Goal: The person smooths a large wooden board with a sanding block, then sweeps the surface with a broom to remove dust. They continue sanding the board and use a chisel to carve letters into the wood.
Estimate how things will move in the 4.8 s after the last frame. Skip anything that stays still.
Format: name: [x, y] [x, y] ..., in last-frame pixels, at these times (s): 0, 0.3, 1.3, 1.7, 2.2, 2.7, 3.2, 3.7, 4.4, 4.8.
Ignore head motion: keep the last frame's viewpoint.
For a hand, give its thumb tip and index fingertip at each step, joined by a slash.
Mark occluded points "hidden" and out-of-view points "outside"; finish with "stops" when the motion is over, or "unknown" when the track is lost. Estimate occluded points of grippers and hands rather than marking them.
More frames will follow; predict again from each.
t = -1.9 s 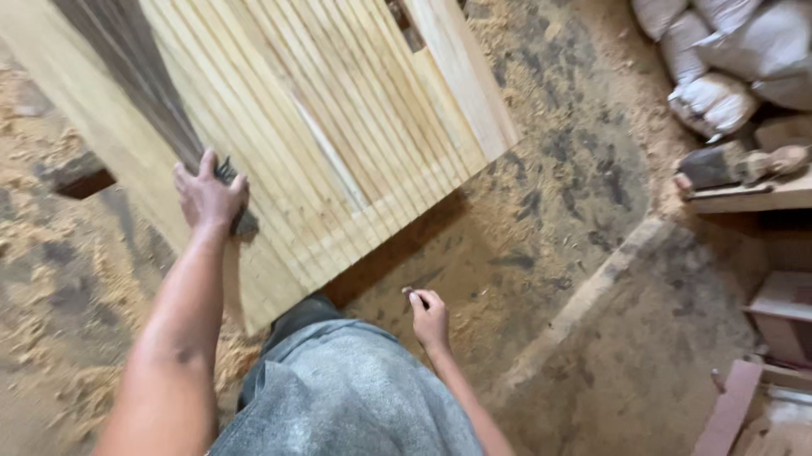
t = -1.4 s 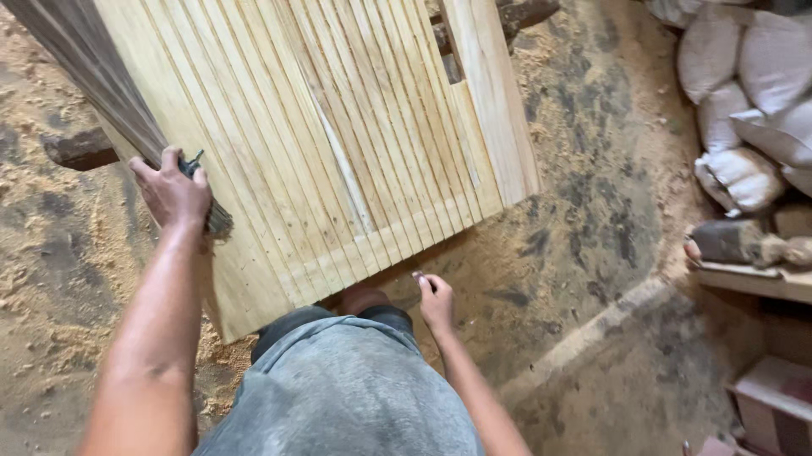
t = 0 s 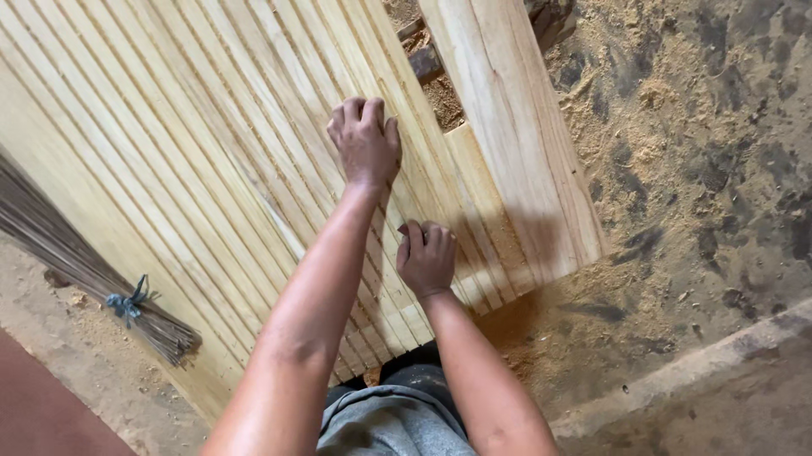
small folded reddish sandpaper block: [405, 231] [401, 233] [432, 224] [447, 224] [424, 225] [347, 216] [336, 185] [345, 194] [338, 163] [338, 163]
left hand: [393, 121]/[382, 106] [389, 117]/[385, 111] [168, 168]/[117, 161] [150, 167]/[97, 157] [137, 158]/[83, 148] [152, 151]/[92, 139] [151, 151]/[91, 137] [141, 148]/[81, 138] [154, 168]/[99, 160] [179, 167]/[123, 153]
right hand: [407, 238]/[409, 222] [403, 239]/[408, 223] [395, 239]/[400, 224] [384, 243]/[390, 227] [346, 235]/[354, 218] [269, 218]/[263, 203] [244, 181]/[245, 181] [245, 183]/[248, 184] [321, 118]/[347, 91] [336, 119]/[364, 79]

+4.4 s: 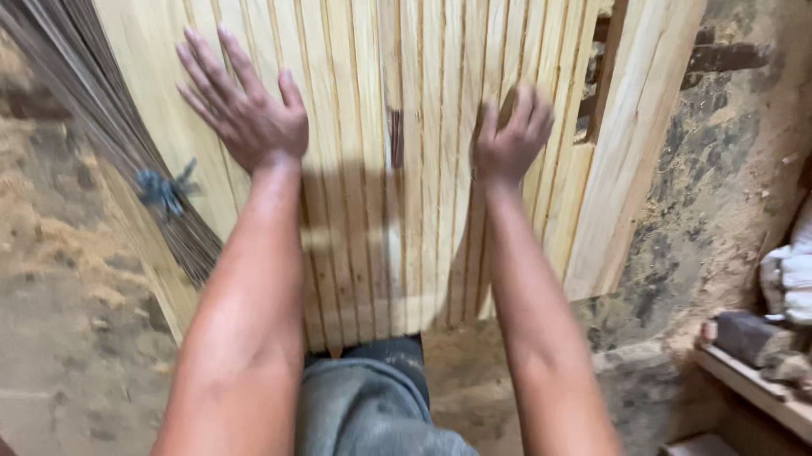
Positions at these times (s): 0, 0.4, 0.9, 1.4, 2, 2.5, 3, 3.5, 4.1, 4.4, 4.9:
small folded reddish sandpaper block: [396, 138] [396, 138] [396, 138] [362, 153] [360, 168] [349, 202] [347, 195] [370, 170] [361, 151] [357, 125] [363, 153]
left hand: [282, 78]/[219, 38] [295, 87]/[239, 43] [206, 127]/[142, 98] [349, 184]/[331, 181] [341, 184]/[334, 191] [311, 206]/[316, 208] [318, 203]/[318, 199] [349, 195]/[339, 187] [341, 161]/[337, 163] [340, 153]/[339, 156] [347, 158]/[344, 157]
right hand: [487, 106]/[519, 92] [488, 110]/[534, 89] [435, 153]/[486, 132] [437, 147]/[482, 121] [438, 146]/[481, 122] [443, 149]/[485, 123] [447, 148]/[491, 122] [446, 144]/[491, 119] [440, 141]/[483, 116] stops

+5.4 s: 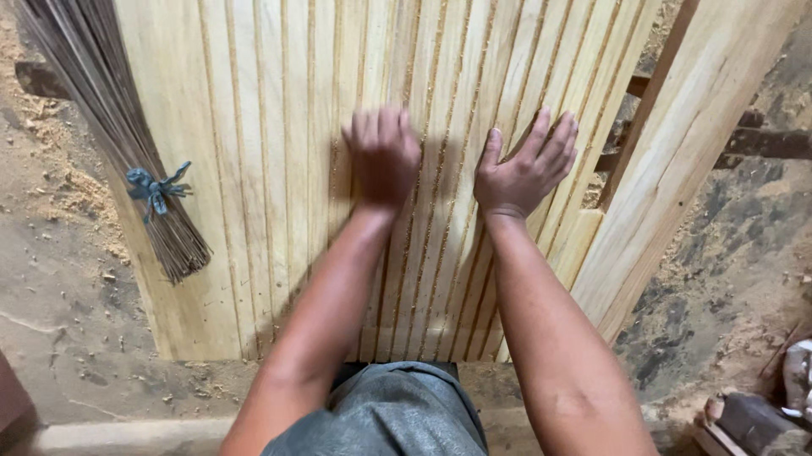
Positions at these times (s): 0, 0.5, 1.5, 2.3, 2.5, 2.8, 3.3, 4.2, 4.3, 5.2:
small folded reddish sandpaper block: [405, 115] hidden hidden hidden hidden [398, 70] [394, 98] [389, 143] [389, 148] hidden
left hand: [403, 112]/[400, 116] [407, 79]/[402, 78] [389, 99]/[389, 98] [395, 81]/[398, 66] [388, 49]/[393, 46] [389, 61]/[393, 56] [395, 16]/[395, 15] [389, 122]/[388, 122] [387, 141]/[387, 142] [394, 116]/[396, 110]
right hand: [498, 133]/[550, 110] [495, 130]/[547, 109] [494, 127]/[545, 106] [496, 118]/[547, 98] [494, 116]/[546, 95] [494, 114]/[547, 93] [494, 116]/[546, 95] [490, 122]/[542, 101] [489, 124]/[542, 102] [495, 113]/[549, 93]

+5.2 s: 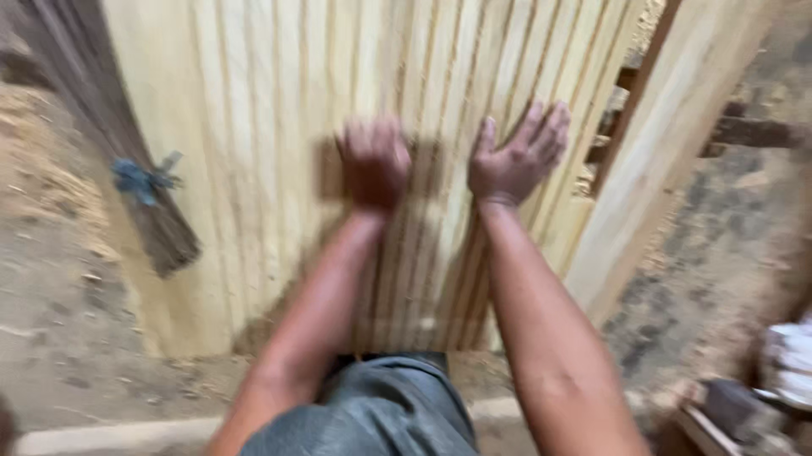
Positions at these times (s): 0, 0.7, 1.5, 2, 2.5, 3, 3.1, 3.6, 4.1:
small folded reddish sandpaper block: hidden hidden hidden [397, 155] [392, 179] hidden hidden hidden hidden
left hand: [392, 132]/[393, 126] [388, 116]/[387, 118] [395, 106]/[394, 108] [394, 161]/[392, 163] [386, 175]/[392, 173] [394, 166]/[396, 170] [393, 120]/[398, 112] stops
right hand: [490, 124]/[543, 102] [488, 123]/[538, 99] [497, 134]/[548, 108] [496, 132]/[546, 111] [493, 138]/[542, 116] [498, 134]/[547, 112] [497, 136]/[545, 114] stops

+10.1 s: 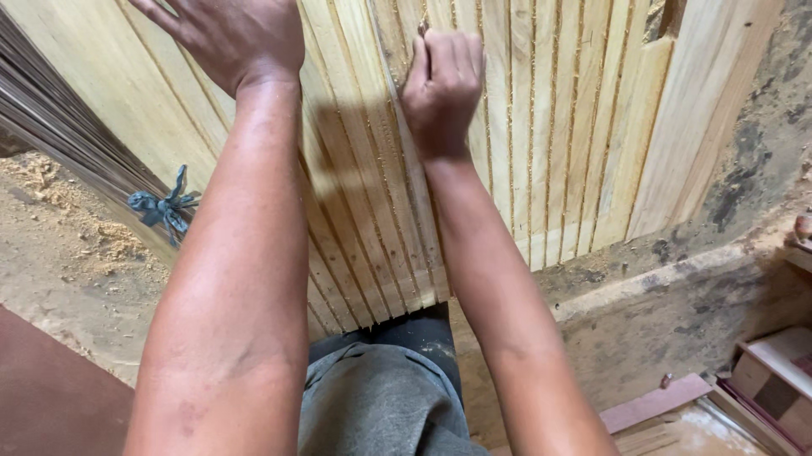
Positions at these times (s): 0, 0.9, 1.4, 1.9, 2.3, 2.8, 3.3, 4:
small folded reddish sandpaper block: [424, 33] [410, 19] [410, 38] [409, 48] [414, 40] [420, 25] outside outside
right hand: [426, 50]/[425, 58] [410, 29]/[414, 42] [407, 20]/[407, 33] [408, 31]/[410, 46] [413, 17]/[412, 33] outside/[413, 12] outside outside

